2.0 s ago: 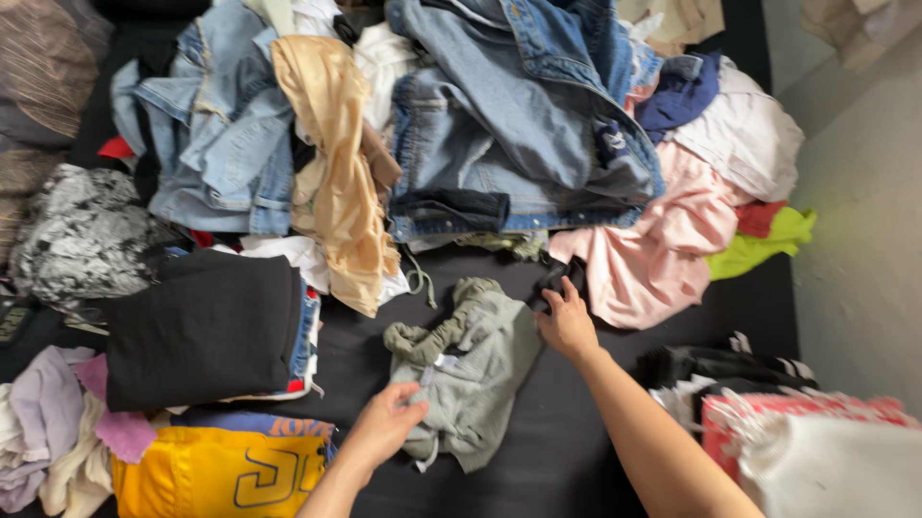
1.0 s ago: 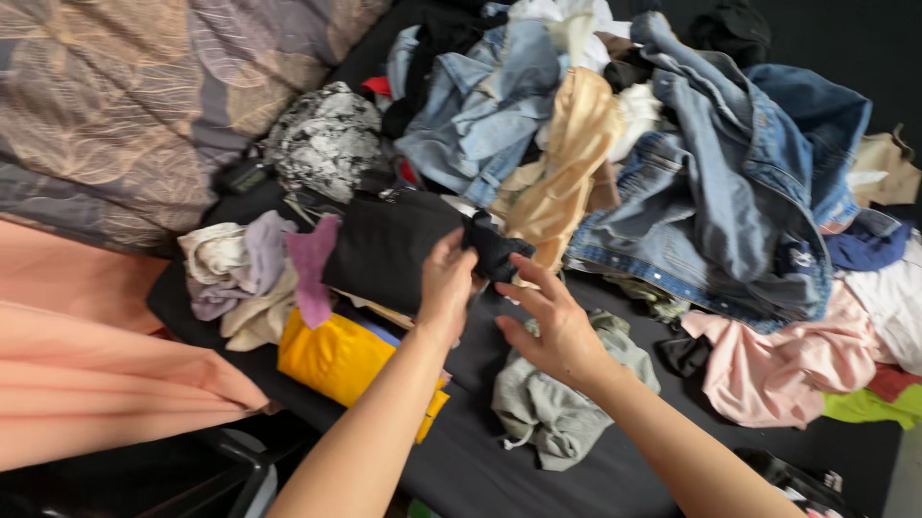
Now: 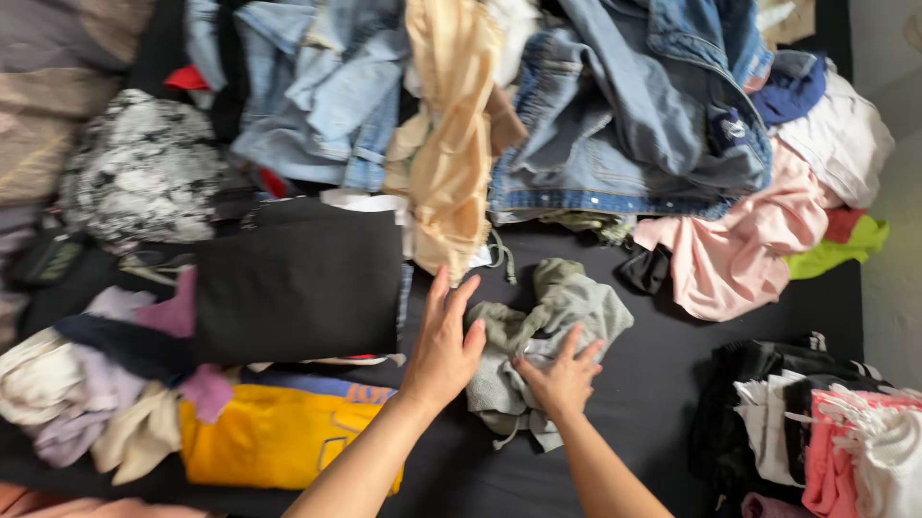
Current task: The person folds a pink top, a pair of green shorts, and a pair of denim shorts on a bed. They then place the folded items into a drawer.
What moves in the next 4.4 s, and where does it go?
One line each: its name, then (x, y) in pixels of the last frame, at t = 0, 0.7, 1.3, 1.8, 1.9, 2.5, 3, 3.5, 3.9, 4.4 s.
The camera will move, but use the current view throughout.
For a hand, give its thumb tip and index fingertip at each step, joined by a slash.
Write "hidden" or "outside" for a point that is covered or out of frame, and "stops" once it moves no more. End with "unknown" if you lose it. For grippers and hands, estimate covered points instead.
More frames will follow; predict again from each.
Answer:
green drawstring shorts: (547, 345) (569, 280) (590, 242) (584, 446) (655, 308) (576, 471) outside (753, 369) outside outside
left hand: (477, 324)/(467, 279) (471, 327)/(453, 301) (413, 351)/(416, 331) (417, 385)/(425, 366) (422, 396)/(429, 377) (383, 433)/(394, 410) (351, 457)/(359, 435) (431, 456)/(438, 434) outside/(482, 475) (540, 512)/(549, 496)
right hand: (518, 365)/(577, 326) (533, 280)/(574, 253) (596, 251)/(590, 218) (596, 436)/(560, 400) (665, 356)/(661, 309) (609, 474)/(598, 420) outside (660, 427)/(691, 403) outside outside/(661, 482)

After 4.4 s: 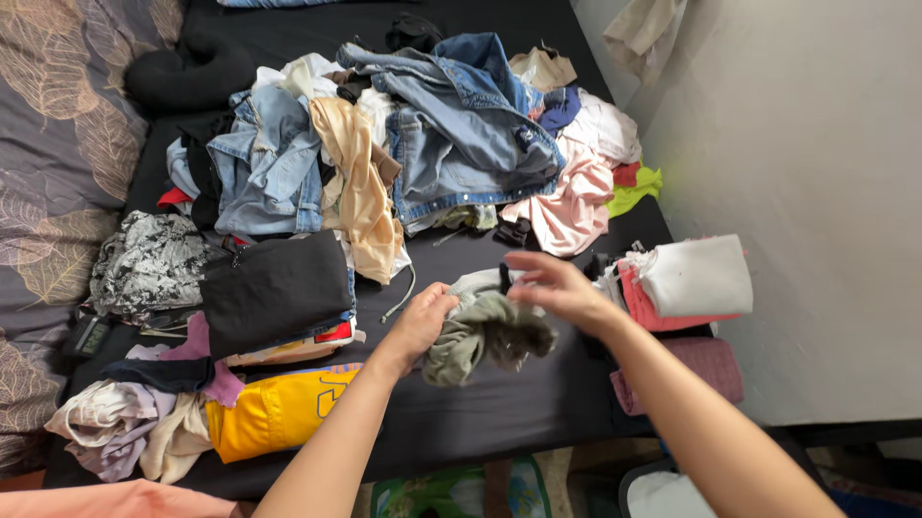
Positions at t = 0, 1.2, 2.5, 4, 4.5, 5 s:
green drawstring shorts: (483, 331) (544, 244) (493, 239) (434, 282) (449, 257) (488, 203)
left hand: (456, 297)/(464, 299) (504, 282)/(504, 273) (442, 265)/(438, 254) (493, 216)/(451, 229) (407, 179)/(392, 169) (348, 151)/(351, 148)
right hand: (515, 302)/(507, 262) (600, 139)/(583, 141) (573, 154)/(548, 155) (499, 193)/(476, 196) (534, 270)/(539, 246) (587, 209)/(617, 177)

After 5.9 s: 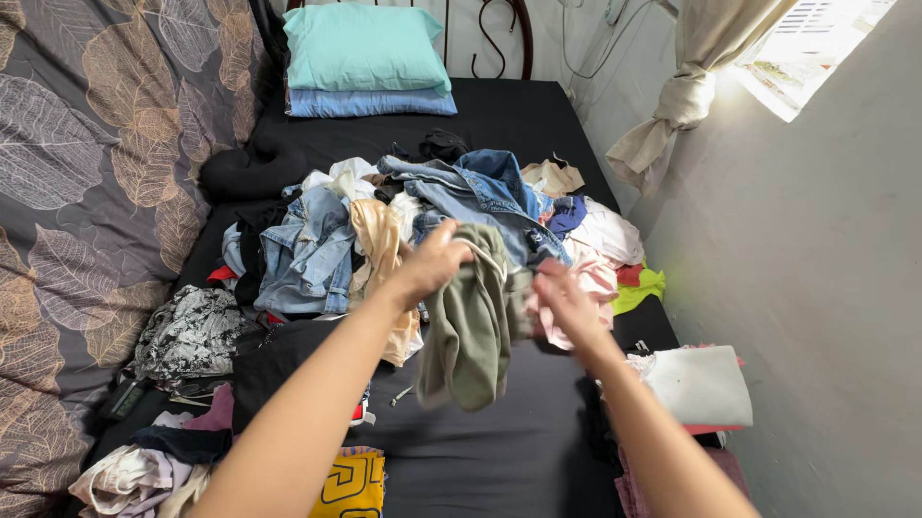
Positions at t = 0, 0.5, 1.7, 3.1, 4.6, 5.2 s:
green drawstring shorts: (471, 317) (455, 331) (465, 331) (470, 292) (422, 369) (460, 364)
left hand: (468, 249)/(476, 233) (438, 279)/(419, 273) (444, 270)/(433, 250) (357, 231)/(371, 237) (435, 295)/(438, 289) (461, 302)/(461, 303)
right hand: (536, 288)/(543, 270) (528, 327)/(523, 324) (484, 383)/(496, 345) (577, 311)/(588, 295) (481, 342)/(473, 322) (512, 305)/(511, 296)

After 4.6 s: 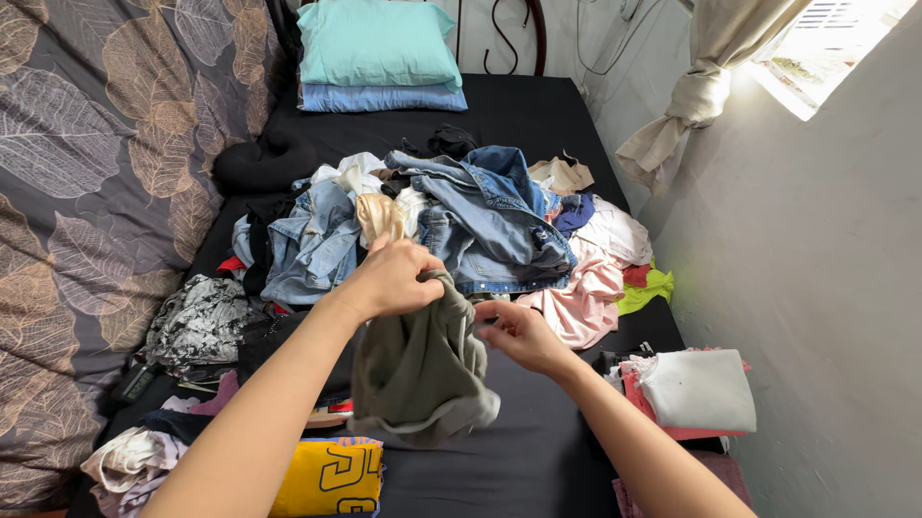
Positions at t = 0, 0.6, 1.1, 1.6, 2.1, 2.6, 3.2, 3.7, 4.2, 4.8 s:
green drawstring shorts: (422, 360) (460, 356) (496, 357) (504, 402) (502, 394) (496, 378) (499, 386) (499, 386) (507, 393) (494, 392)
left hand: (436, 287)/(440, 280) (463, 295)/(463, 296) (500, 312)/(500, 274) (516, 344)/(512, 346) (545, 338)/(528, 295) (546, 388)/(552, 380) (464, 369)/(464, 373) (496, 362)/(500, 364) (512, 324)/(508, 303) (495, 386)/(500, 381)
right hand: (482, 335)/(474, 316) (514, 299)/(513, 290) (520, 331)/(526, 333) (541, 333)/(528, 339) (536, 366)/(524, 377) (555, 359)/(543, 387) (557, 385)/(557, 384) (526, 378)/(516, 378) (520, 376)/(513, 384) (528, 379)/(528, 372)

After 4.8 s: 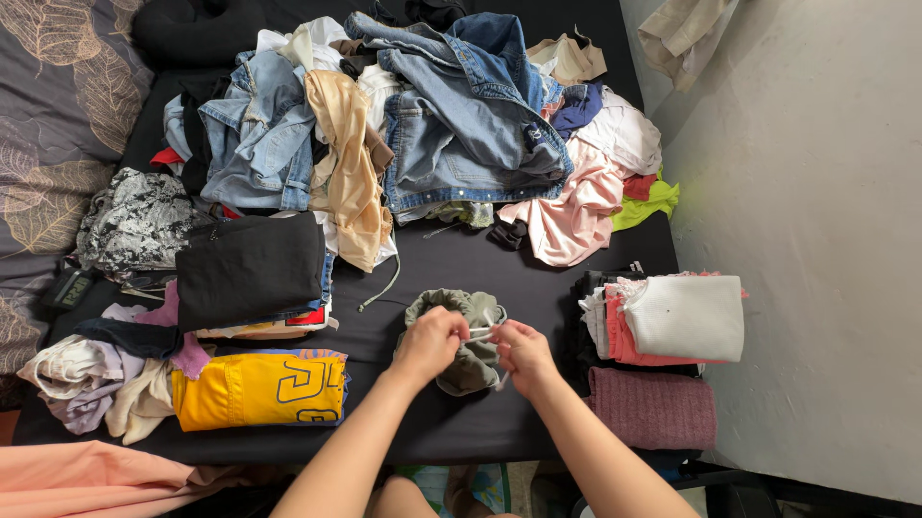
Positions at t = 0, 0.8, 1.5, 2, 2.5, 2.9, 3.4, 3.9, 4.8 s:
green drawstring shorts: (458, 341) (461, 337) (449, 333) (515, 316) (469, 246) (414, 272) (427, 272) (394, 285) (417, 340)
left hand: (459, 337)/(465, 331) (429, 333)/(428, 329) (422, 356)/(430, 313) (446, 309)/(427, 258) (352, 194)/(365, 189) (307, 240)/(273, 216) (312, 216)/(303, 185) (357, 278)/(359, 247) (400, 264)/(415, 189)
right hand: (497, 328)/(498, 319) (516, 344)/(515, 338) (472, 337)/(473, 322) (609, 311)/(626, 288) (578, 282)/(630, 263) (590, 221)/(613, 236) (563, 282)/(577, 274) (555, 219)/(547, 216) (479, 259)/(437, 214)

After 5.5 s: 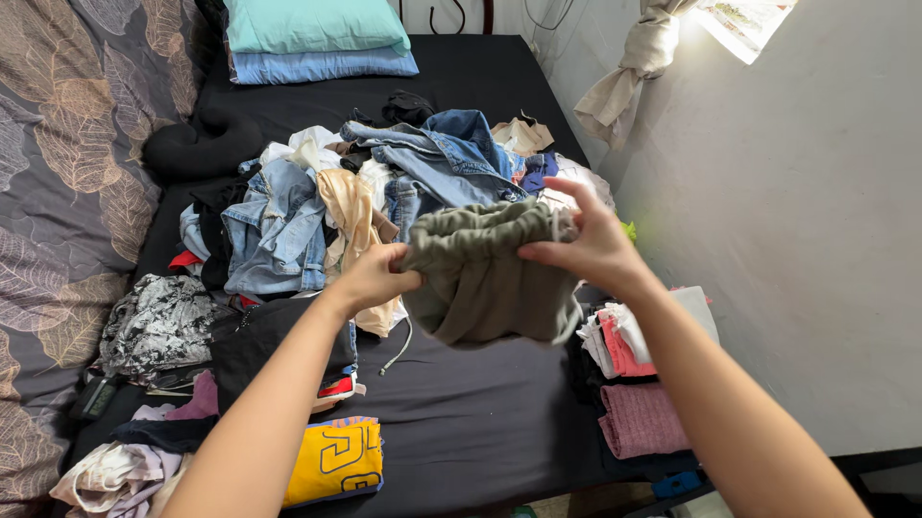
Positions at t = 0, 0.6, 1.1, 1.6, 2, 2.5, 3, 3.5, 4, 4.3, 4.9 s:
green drawstring shorts: (490, 276) (487, 340) (509, 304) (514, 343) (473, 360) (472, 303) (474, 322) (477, 353) (470, 360) (484, 375) (569, 467)
left hand: (427, 286)/(434, 267) (439, 321)/(429, 286) (537, 360)/(532, 309) (488, 340)/(465, 248) (480, 325)/(462, 276) (452, 305)/(446, 267) (452, 377)/(463, 340) (446, 350)/(435, 330) (454, 356)/(419, 346) (463, 362)/(450, 379) (537, 451)/(527, 466)
right hand: (529, 255)/(544, 181) (560, 319)/(552, 284) (532, 293)/(539, 262) (546, 312)/(525, 271) (527, 336)/(518, 257) (509, 296)/(505, 253) (519, 368)/(507, 334) (502, 358)/(510, 332) (503, 339)/(529, 335) (511, 356)/(514, 358) (606, 443)/(600, 434)

